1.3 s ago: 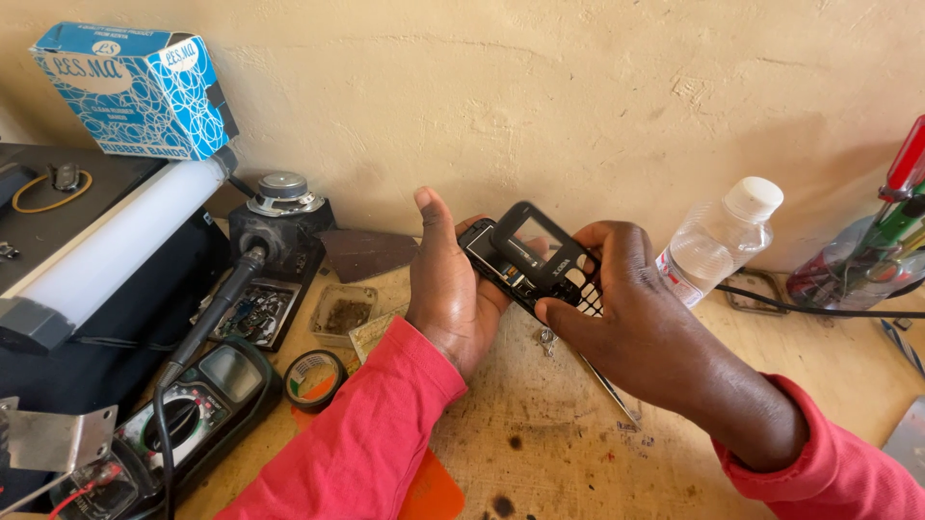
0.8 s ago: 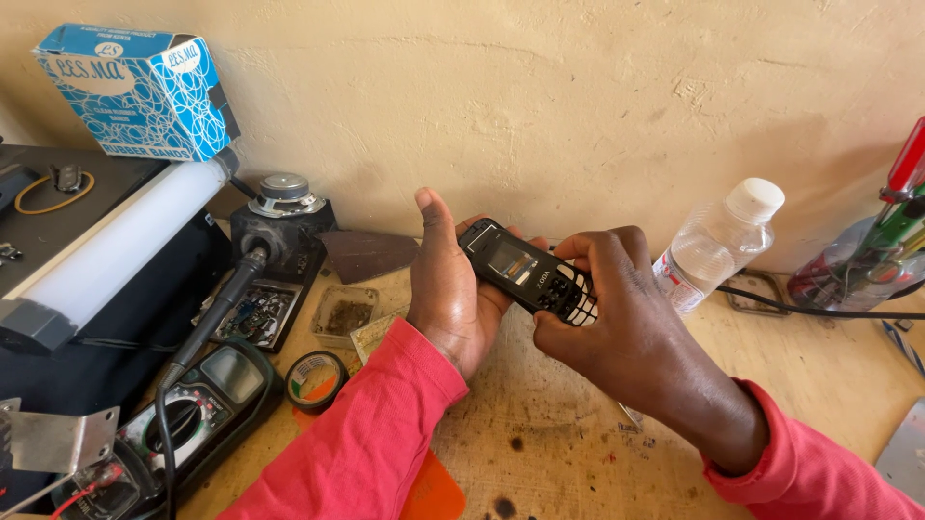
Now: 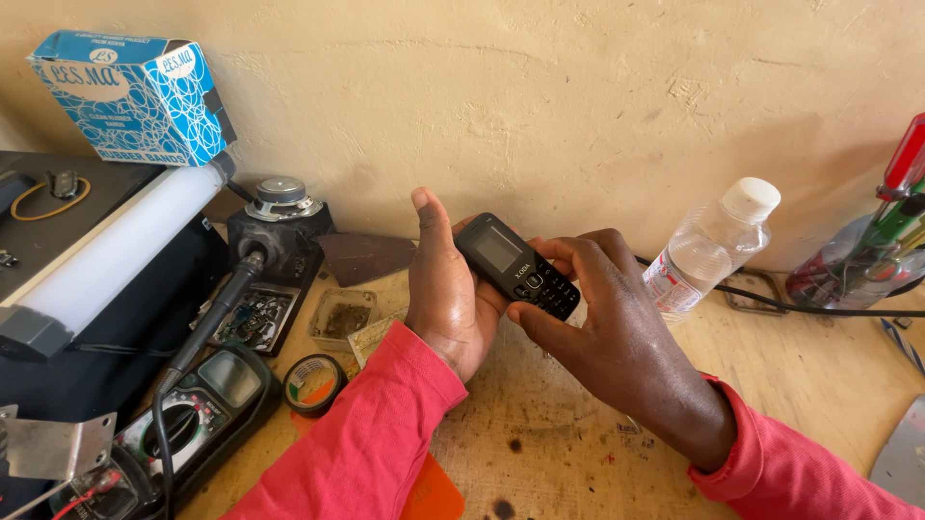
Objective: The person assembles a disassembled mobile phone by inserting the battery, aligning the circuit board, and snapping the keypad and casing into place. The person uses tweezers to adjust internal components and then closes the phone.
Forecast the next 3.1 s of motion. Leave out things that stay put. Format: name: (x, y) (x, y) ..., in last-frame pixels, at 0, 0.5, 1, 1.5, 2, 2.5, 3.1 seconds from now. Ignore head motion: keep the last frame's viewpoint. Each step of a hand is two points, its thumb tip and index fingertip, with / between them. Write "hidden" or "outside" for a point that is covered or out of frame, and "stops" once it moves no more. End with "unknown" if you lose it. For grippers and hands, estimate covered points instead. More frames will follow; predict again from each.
black phone front casing: (519, 267) (520, 267) (525, 273) (538, 260) (545, 262) (557, 267) (545, 246)
black mobile phone body: (516, 270) (517, 270) (527, 272) (543, 256) (550, 256) (560, 262) (546, 237)
left hand: (410, 196)/(493, 225) (430, 197)/(486, 225) (532, 240)/(538, 214) (546, 247)/(536, 211) (545, 241)/(547, 215) (555, 251)/(557, 242) (497, 213)/(497, 208)
right hand: (519, 312)/(537, 247) (514, 316)/(534, 245) (544, 274)/(532, 258) (562, 271)/(561, 256) (565, 270)/(571, 263) (564, 275)/(558, 264) (582, 258)/(580, 239)

